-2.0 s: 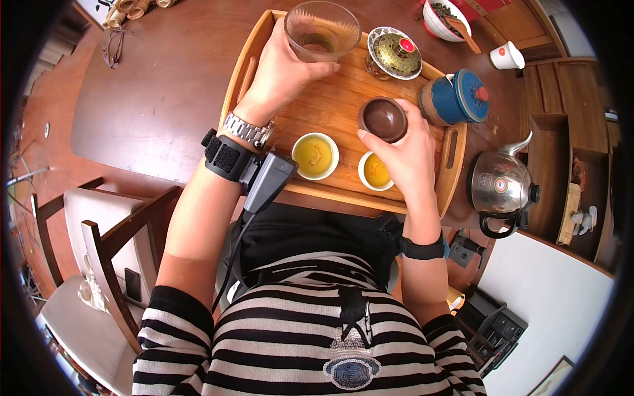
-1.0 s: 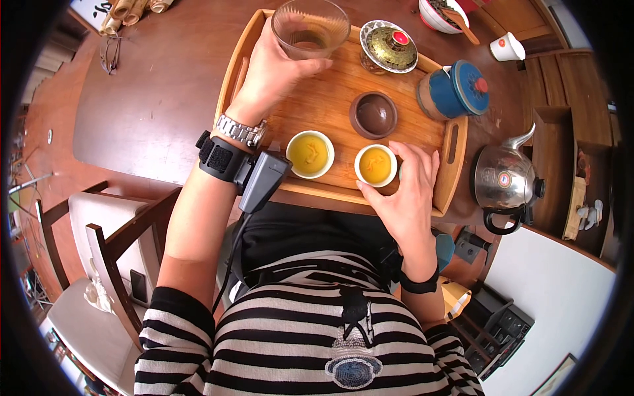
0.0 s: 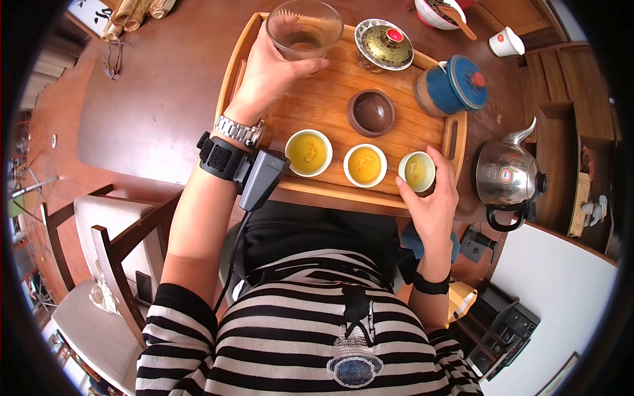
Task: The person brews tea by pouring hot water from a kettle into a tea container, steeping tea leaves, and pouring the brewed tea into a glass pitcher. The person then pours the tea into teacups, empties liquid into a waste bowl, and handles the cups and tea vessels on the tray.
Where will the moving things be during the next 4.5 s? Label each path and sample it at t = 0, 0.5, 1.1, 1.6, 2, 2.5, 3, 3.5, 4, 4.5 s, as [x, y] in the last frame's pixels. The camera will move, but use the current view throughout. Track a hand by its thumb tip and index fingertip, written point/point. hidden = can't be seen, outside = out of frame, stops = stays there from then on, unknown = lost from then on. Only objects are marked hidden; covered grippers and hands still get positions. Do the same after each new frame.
pale green teacup: [417, 171] [416, 167] [413, 168] [411, 169] [411, 170] [410, 172] [408, 168] [408, 170] [415, 158] [411, 117]
left hand: [321, 63]/[302, 21] [307, 99]/[271, 49] [312, 177]/[312, 111] [321, 171]/[318, 104] [317, 142]/[290, 98] [279, 121]/[269, 135] [273, 122]/[267, 131] [281, 121]/[271, 131] [269, 37]/[260, 56] [259, 46]/[252, 62]
right hand: [400, 183]/[430, 150] [399, 178]/[429, 143] [398, 181]/[428, 143] [396, 181]/[424, 142] [397, 180]/[425, 143] [394, 180]/[427, 145] [393, 178]/[428, 139] [394, 183]/[430, 142] [402, 169]/[431, 133] [404, 135]/[420, 93]

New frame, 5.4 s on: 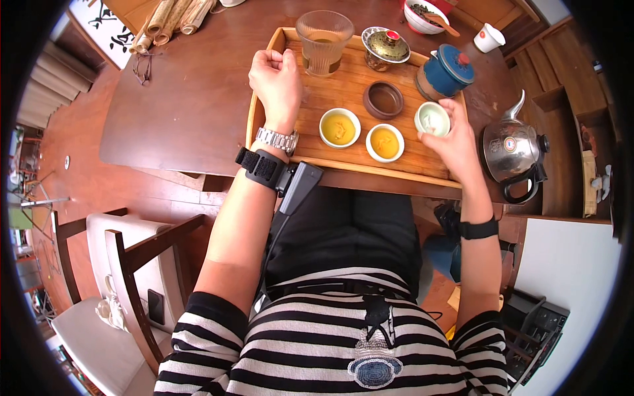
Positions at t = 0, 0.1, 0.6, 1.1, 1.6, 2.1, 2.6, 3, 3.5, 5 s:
white teacup: [384, 143] [384, 143] [384, 143] [385, 143] [412, 117] [404, 93] [403, 114] [402, 132] [383, 144] [383, 144]
pale green teacup: [432, 120] [430, 132] [422, 144] stops
blue teapot lid with red knob: [457, 63] [457, 63] [457, 63] [457, 63] [457, 63] [457, 63] [457, 63] [457, 63] [457, 63] [427, 111]
right hand: [422, 132]/[439, 103] [419, 142]/[437, 114] [407, 145]/[439, 115] [373, 159]/[399, 123] [399, 130]/[422, 92] [394, 107]/[408, 68] [396, 97]/[372, 72] [390, 149]/[407, 104] [376, 159]/[397, 117] [430, 103]/[425, 104]

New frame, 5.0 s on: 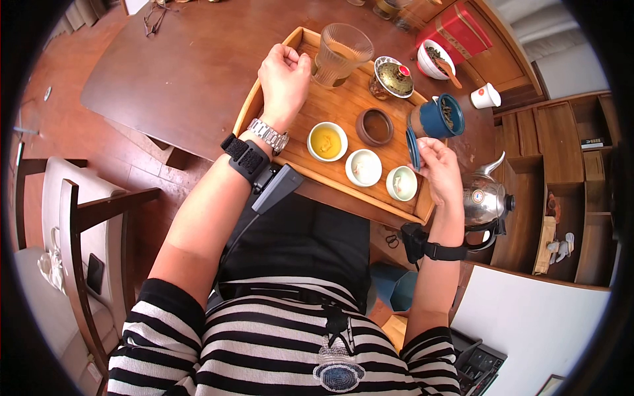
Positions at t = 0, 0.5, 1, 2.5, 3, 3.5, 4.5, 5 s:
small brown clay bowl: [374, 127] [374, 127] [374, 127] [476, 123] [462, 113] [434, 120] [385, 129] [385, 129]
right hand: [418, 142]/[413, 141] [410, 149]/[407, 148] [407, 155]/[413, 152] [463, 131]/[480, 115] [470, 127]/[466, 95] [419, 131]/[439, 103] [342, 152]/[358, 104] [325, 158]/[329, 118]

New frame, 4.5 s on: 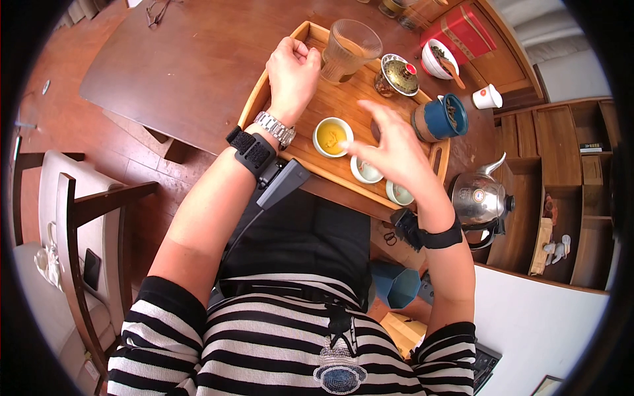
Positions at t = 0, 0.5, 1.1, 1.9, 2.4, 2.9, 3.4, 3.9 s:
pale green teacup: [333, 138] [335, 135] [468, 119] [478, 120] [345, 140] [328, 139] [336, 142] [336, 142]
right hand: [348, 148]/[365, 101] [331, 154]/[336, 114] [457, 122]/[473, 104] [467, 125]/[490, 99] [333, 157]/[355, 108] [316, 154]/[340, 113] [326, 161]/[357, 125] [412, 158]/[419, 150]

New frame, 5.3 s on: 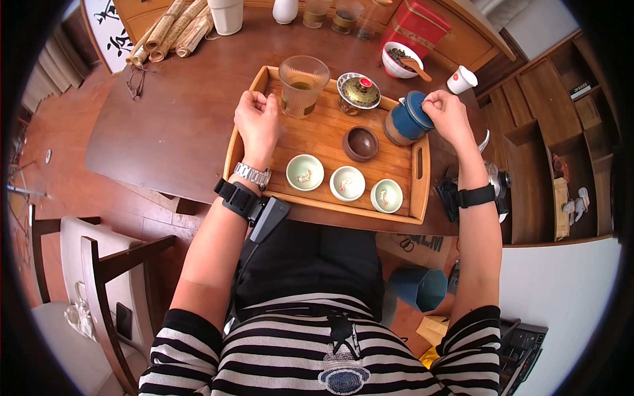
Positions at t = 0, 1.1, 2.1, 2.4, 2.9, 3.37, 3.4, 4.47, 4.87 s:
left hand: [272, 94]/[265, 105] [269, 95]/[264, 104] [368, 187]/[364, 164] [362, 196]/[364, 168] [363, 197]/[363, 166] [376, 158]/[368, 127] [379, 158]/[371, 125] [389, 153]/[377, 129] [411, 146]/[393, 129]
right hand: [425, 103]/[429, 104] [402, 175]/[407, 173] [402, 175]/[406, 174] [399, 177]/[404, 177] [396, 183]/[398, 183] [397, 181]/[400, 184] [398, 181]/[400, 184] [398, 180]/[400, 184] [416, 161]/[428, 147]

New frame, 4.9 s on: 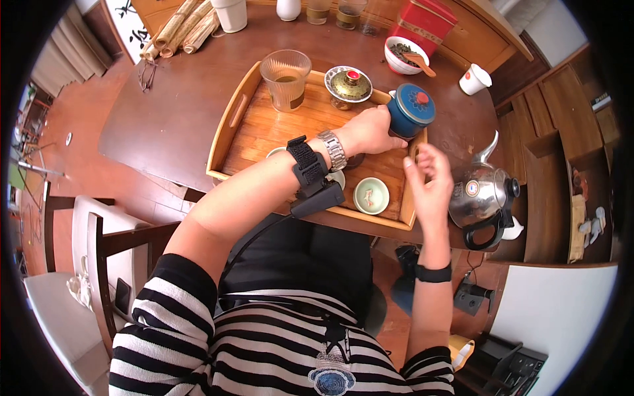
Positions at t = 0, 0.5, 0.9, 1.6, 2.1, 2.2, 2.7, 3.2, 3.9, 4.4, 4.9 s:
blue and brown teapot: [407, 117] [397, 117] [396, 117] [396, 114] [396, 112] [394, 111] [390, 98] [383, 93] [390, 87] stops
blue teapot lid with red knob: [416, 103] [412, 101] [411, 104] [417, 105] [417, 101] [413, 98] [394, 71] [368, 68] [366, 74] stops
gold patterned gaiwan lid with red knob: [350, 83] [363, 84] [374, 85] [394, 167] [390, 162] [391, 160] [388, 153] [389, 141] [386, 132] stops
left hand: [403, 143]/[385, 125] [357, 83]/[355, 71] [372, 75]/[363, 64] [401, 155]/[393, 121] [403, 149]/[389, 124] [402, 145]/[384, 114] [395, 131]/[390, 119] [391, 118]/[402, 117] [385, 107]/[403, 117] stops
right hand: [407, 160]/[421, 145] [394, 115]/[411, 80] [395, 116]/[409, 85] [402, 116]/[412, 85] [398, 115]/[409, 85] [395, 111]/[406, 81] [376, 89]/[385, 61] [358, 85]/[367, 63] stops

